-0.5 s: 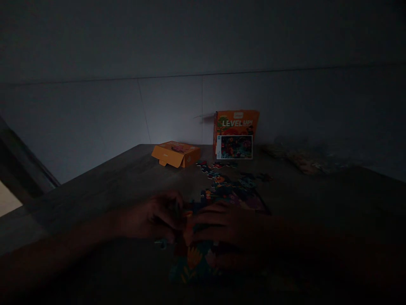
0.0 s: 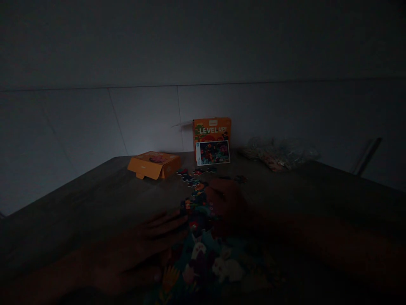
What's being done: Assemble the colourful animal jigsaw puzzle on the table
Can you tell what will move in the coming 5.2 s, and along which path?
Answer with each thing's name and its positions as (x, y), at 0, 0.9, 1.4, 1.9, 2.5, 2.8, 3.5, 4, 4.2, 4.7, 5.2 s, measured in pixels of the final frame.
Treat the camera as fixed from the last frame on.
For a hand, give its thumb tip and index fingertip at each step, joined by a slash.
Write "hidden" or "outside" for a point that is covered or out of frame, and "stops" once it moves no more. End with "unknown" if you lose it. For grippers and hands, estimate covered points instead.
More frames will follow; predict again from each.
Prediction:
left hand: (161, 277)/(190, 231) (160, 206)/(171, 202) (173, 241)/(201, 228) (175, 207)/(183, 205) (182, 176)/(189, 167) (186, 174)/(183, 174) unknown
right hand: (207, 191)/(216, 205) (207, 230)/(199, 213) (209, 231)/(195, 217) (215, 216)/(218, 216) (214, 219)/(218, 220) (213, 219)/(217, 219) (214, 218)/(216, 220) (215, 220)/(194, 207) (215, 221)/(195, 206) (215, 221)/(196, 207) (215, 220)/(198, 215)

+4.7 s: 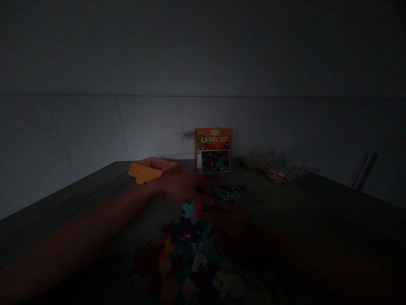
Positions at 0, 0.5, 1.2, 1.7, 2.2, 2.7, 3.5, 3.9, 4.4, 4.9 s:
blue puzzle piece: hidden hidden (187, 192) (187, 192) (185, 192) (181, 190) (167, 218) (173, 215) stops
left hand: (212, 203)/(202, 205) (186, 199)/(191, 198) (186, 199)/(194, 195) (183, 194)/(185, 195) (182, 196)/(183, 194) (184, 185)/(190, 182) (166, 217)/(170, 209) (172, 210)/(175, 206) (171, 212)/(172, 209) (171, 217)/(172, 211)
right hand: (217, 231)/(198, 216) (216, 230)/(199, 224) (231, 194)/(229, 190) (230, 200)/(217, 194) (230, 199)/(219, 189) (230, 200)/(219, 190) stops

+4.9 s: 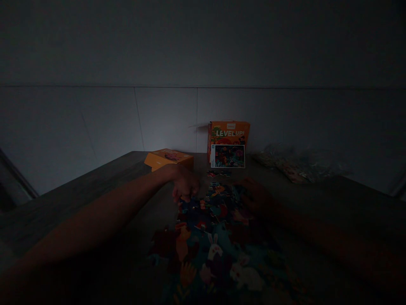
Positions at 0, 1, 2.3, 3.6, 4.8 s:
left hand: (186, 206)/(187, 201) (199, 208)/(192, 202) (204, 180)/(199, 179) (211, 182)/(214, 180) (207, 181)/(204, 179)
right hand: (244, 195)/(232, 186) (243, 195)/(232, 186) (245, 188)/(235, 185) (253, 180)/(245, 178) (249, 186)/(247, 185)

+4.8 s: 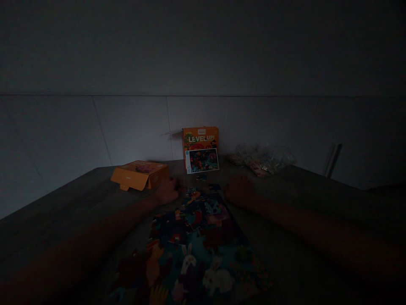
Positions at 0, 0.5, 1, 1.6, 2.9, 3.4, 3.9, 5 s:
dark puzzle piece with pale and red spots: hidden hidden hidden hidden (184, 185) (143, 210) (149, 214) (140, 243)
left hand: (183, 189)/(180, 187) (184, 189)/(177, 190) (200, 190)/(195, 195) (200, 196)/(201, 191) (179, 178)/(185, 179) (140, 205)/(147, 207) (139, 220)/(149, 212) (127, 251)/(147, 238)
right hand: (222, 187)/(221, 186) (223, 186)/(225, 182) (219, 179)/(217, 173) (212, 193)/(205, 187) (208, 255)/(193, 239) (204, 229)/(210, 234) (205, 225)/(209, 234) (207, 226)/(211, 233)

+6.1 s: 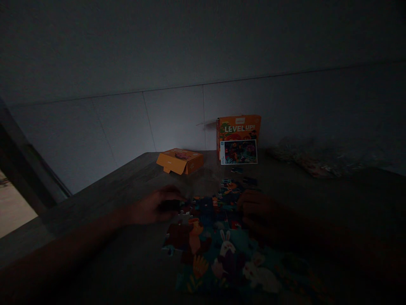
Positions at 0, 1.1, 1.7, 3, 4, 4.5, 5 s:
pink and maroon puzzle piece: hidden hidden hidden hidden (265, 182) (259, 218) (246, 227)
left hand: (177, 213)/(188, 204) (179, 206)/(194, 204) (177, 207)/(192, 207) (171, 206)/(185, 206) (177, 207)/(201, 207) (177, 209)/(196, 201) (187, 263)/(220, 252)
right hand: (246, 217)/(250, 225) (246, 218)/(250, 225) (245, 217)/(249, 225) (246, 216)/(250, 225) (266, 173)/(264, 184) (260, 244)/(279, 239) (257, 255)/(257, 241)

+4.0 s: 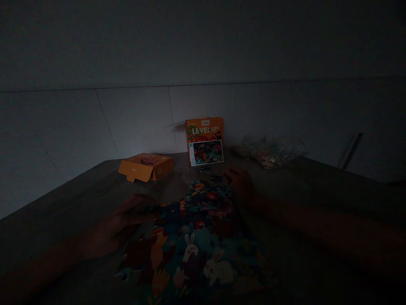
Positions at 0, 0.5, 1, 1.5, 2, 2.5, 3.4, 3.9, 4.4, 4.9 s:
pink and maroon puzzle piece: (227, 179) (221, 214) (209, 226) (181, 235) (140, 223) (143, 226) (136, 232) (138, 227) (141, 227) (138, 239)
left hand: (139, 220)/(165, 215) (140, 222)/(161, 209) (146, 283)/(179, 260) (156, 289)/(191, 257) (138, 214)/(149, 213) (142, 222)/(154, 216) (140, 248)/(144, 235) (135, 239)/(141, 226) (137, 226)/(143, 224) (126, 235)/(144, 232)
right hand: (227, 171)/(226, 181) (221, 239)/(236, 230) (218, 250)/(218, 237) (193, 242)/(180, 235) (193, 238)/(190, 242) (194, 236)/(193, 242) (198, 241)/(195, 248) (198, 241)/(195, 248) (197, 243)/(194, 250) (197, 244)/(195, 251)

